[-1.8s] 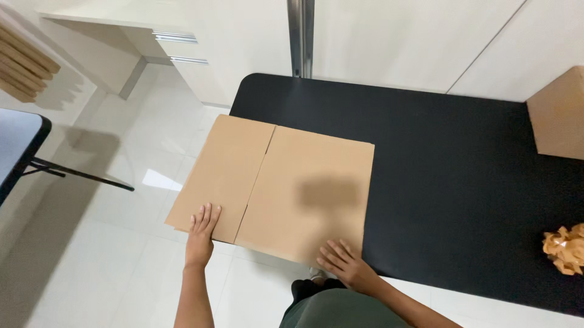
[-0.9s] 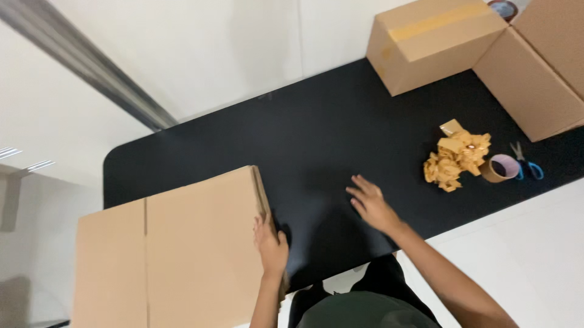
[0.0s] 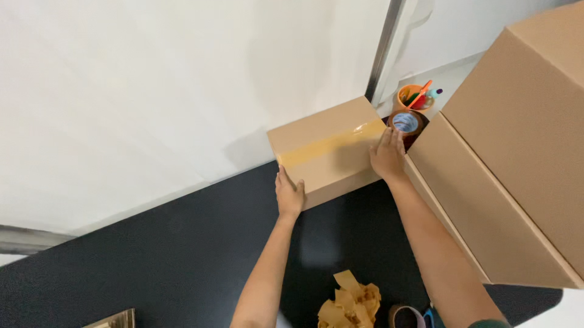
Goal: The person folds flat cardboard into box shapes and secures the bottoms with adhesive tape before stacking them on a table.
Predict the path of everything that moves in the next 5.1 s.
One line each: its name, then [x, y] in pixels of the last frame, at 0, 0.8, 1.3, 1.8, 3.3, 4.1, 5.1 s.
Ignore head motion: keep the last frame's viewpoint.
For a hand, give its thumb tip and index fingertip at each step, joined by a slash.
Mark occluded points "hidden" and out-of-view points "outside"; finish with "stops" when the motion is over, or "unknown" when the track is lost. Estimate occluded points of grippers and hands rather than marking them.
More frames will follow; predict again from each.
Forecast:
small cardboard box: [330, 153] [219, 255] [230, 325] outside outside outside outside
strip of tan packing tape: [330, 144] [330, 144] [330, 144] [330, 144] [330, 144] [202, 305] [281, 303]
left hand: [300, 181]/[279, 166] [155, 303]/[148, 295] outside outside outside outside outside
right hand: [373, 146]/[390, 130] [272, 265]/[278, 244] outside outside outside outside outside

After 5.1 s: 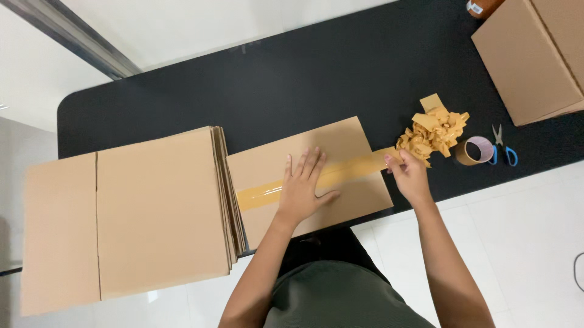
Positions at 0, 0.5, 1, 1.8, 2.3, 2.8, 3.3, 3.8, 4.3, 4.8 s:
small cardboard box: [310, 180] [321, 173] [322, 173] [311, 179] [309, 176] [305, 176] stops
strip of tan packing tape: [321, 178] [332, 174] [324, 168] [290, 173] [252, 176] [236, 187] [240, 190] [284, 189] [380, 185] [399, 158]
left hand: [341, 194]/[326, 155] [352, 186]/[337, 146] [330, 177]/[315, 164] [272, 210]/[241, 190] [263, 191]/[244, 183] [203, 204]/[204, 200] [214, 204]/[193, 199] [267, 210]/[253, 163] [425, 181]/[425, 160] [448, 135]/[454, 133]
right hand: [389, 158]/[392, 168] [398, 142]/[407, 152] [403, 142]/[402, 142] [281, 191]/[283, 188] [207, 209]/[211, 199] [181, 219]/[186, 209] [201, 215]/[207, 209] [256, 198]/[262, 210] [425, 169]/[416, 177] [450, 139]/[450, 130]

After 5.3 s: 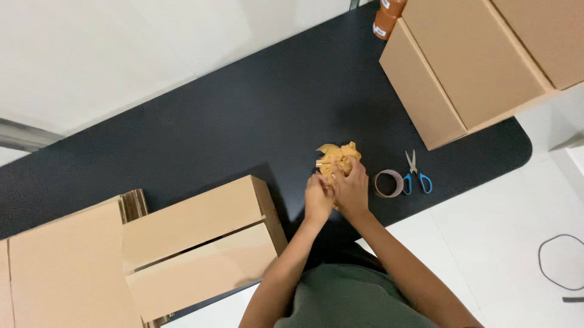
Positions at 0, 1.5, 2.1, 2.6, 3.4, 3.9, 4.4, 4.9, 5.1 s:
small cardboard box: [203, 246] [207, 251] [187, 254] [187, 250] [185, 255] [188, 216] [200, 209] [187, 223] [189, 223]
left hand: [328, 188]/[325, 184] [188, 303]/[196, 279] [106, 327]/[123, 304] outside/[159, 310] [220, 301]/[221, 311] [149, 317]/[157, 323] [180, 286]/[170, 273] [174, 287]/[168, 298] [177, 290]/[169, 283]
right hand: [334, 176]/[333, 161] [268, 278]/[277, 283] [268, 277]/[274, 280] [218, 247]/[210, 249] [248, 232]/[250, 241] [306, 194]/[300, 186] [281, 220]/[276, 201] [211, 232]/[209, 211] [209, 234]/[208, 224]

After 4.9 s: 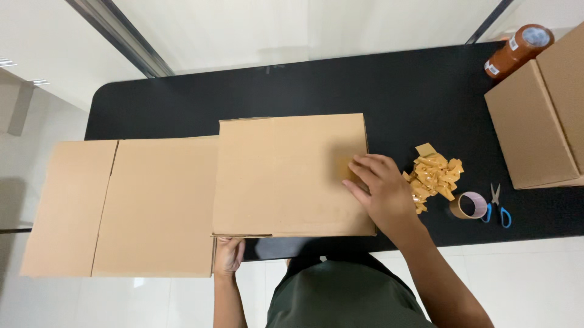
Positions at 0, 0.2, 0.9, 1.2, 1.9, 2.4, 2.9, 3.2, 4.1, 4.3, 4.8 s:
left hand: [244, 234]/[238, 241] [244, 238]/[240, 229] [214, 243]/[217, 222] [220, 208]/[215, 191] [362, 241]/[327, 172] [361, 239]/[327, 172] [355, 247]/[327, 174] stops
right hand: [346, 182]/[352, 164] [342, 184]/[345, 175] [344, 162]/[340, 156] [342, 162]/[338, 159] [342, 160]/[340, 160] [352, 168]/[335, 163] [334, 156]/[330, 158] [339, 154]/[339, 162] [336, 157]/[339, 161] [334, 150]/[330, 155] [330, 157]/[335, 161]

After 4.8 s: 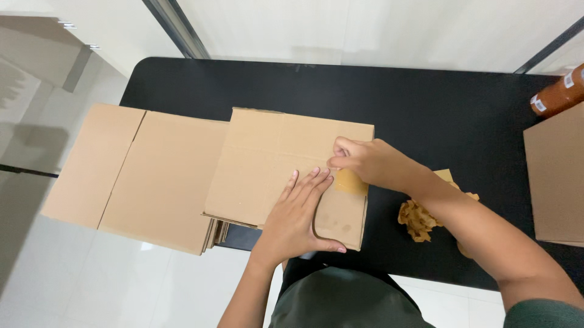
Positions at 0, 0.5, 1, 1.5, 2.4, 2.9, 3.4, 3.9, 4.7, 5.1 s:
small cardboard box: [290, 177] [290, 178] [290, 178] [291, 181] [290, 183] [280, 176] [273, 179] [289, 190] [303, 203] [309, 203]
strip of tan packing tape: [350, 181] [350, 181] [351, 180] [350, 182] [391, 189] [344, 162] [372, 169] [294, 167] [290, 197] [316, 199]
left hand: [344, 258]/[333, 179] [344, 258]/[334, 180] [342, 259]/[334, 182] [344, 260]/[334, 183] [340, 266]/[332, 188] [314, 260]/[300, 199] [299, 247]/[297, 208] [259, 249]/[240, 189] [243, 264]/[237, 183] [241, 257]/[243, 191]
right hand: [338, 163]/[343, 169] [341, 165]/[339, 164] [339, 164]/[336, 163] [341, 163]/[340, 171] [419, 175]/[408, 179] [388, 161]/[381, 156] [371, 174]/[377, 189] [293, 177]/[301, 180] [238, 208]/[242, 207] [334, 203]/[335, 193]

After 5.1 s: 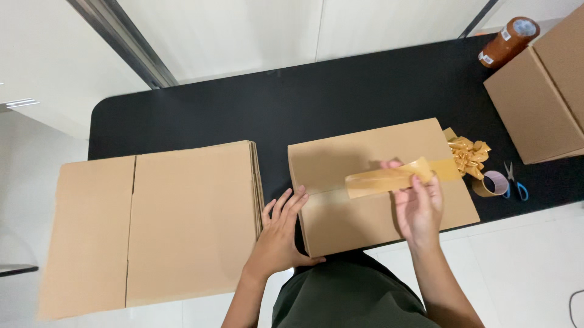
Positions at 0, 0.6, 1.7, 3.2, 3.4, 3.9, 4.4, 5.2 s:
small cardboard box: [380, 187] [385, 185] [382, 182] [386, 178] [385, 178] [387, 178] [384, 180] [385, 192]
strip of tan packing tape: [392, 179] [402, 177] [435, 156] [463, 170] [477, 150] [469, 151] hidden hidden
left hand: [324, 264]/[309, 197] [355, 241]/[334, 190] [383, 187]/[347, 164] [378, 183]/[350, 162] [377, 183]/[350, 162] [380, 183]/[352, 161] [309, 221]/[293, 209] [371, 235]/[373, 225]
right hand: [412, 177]/[411, 166] [368, 194]/[360, 178] [426, 174]/[431, 172] [468, 163]/[457, 146] [500, 150]/[490, 144] [456, 161]/[458, 139] [512, 158]/[494, 151] [533, 220]/[489, 221]

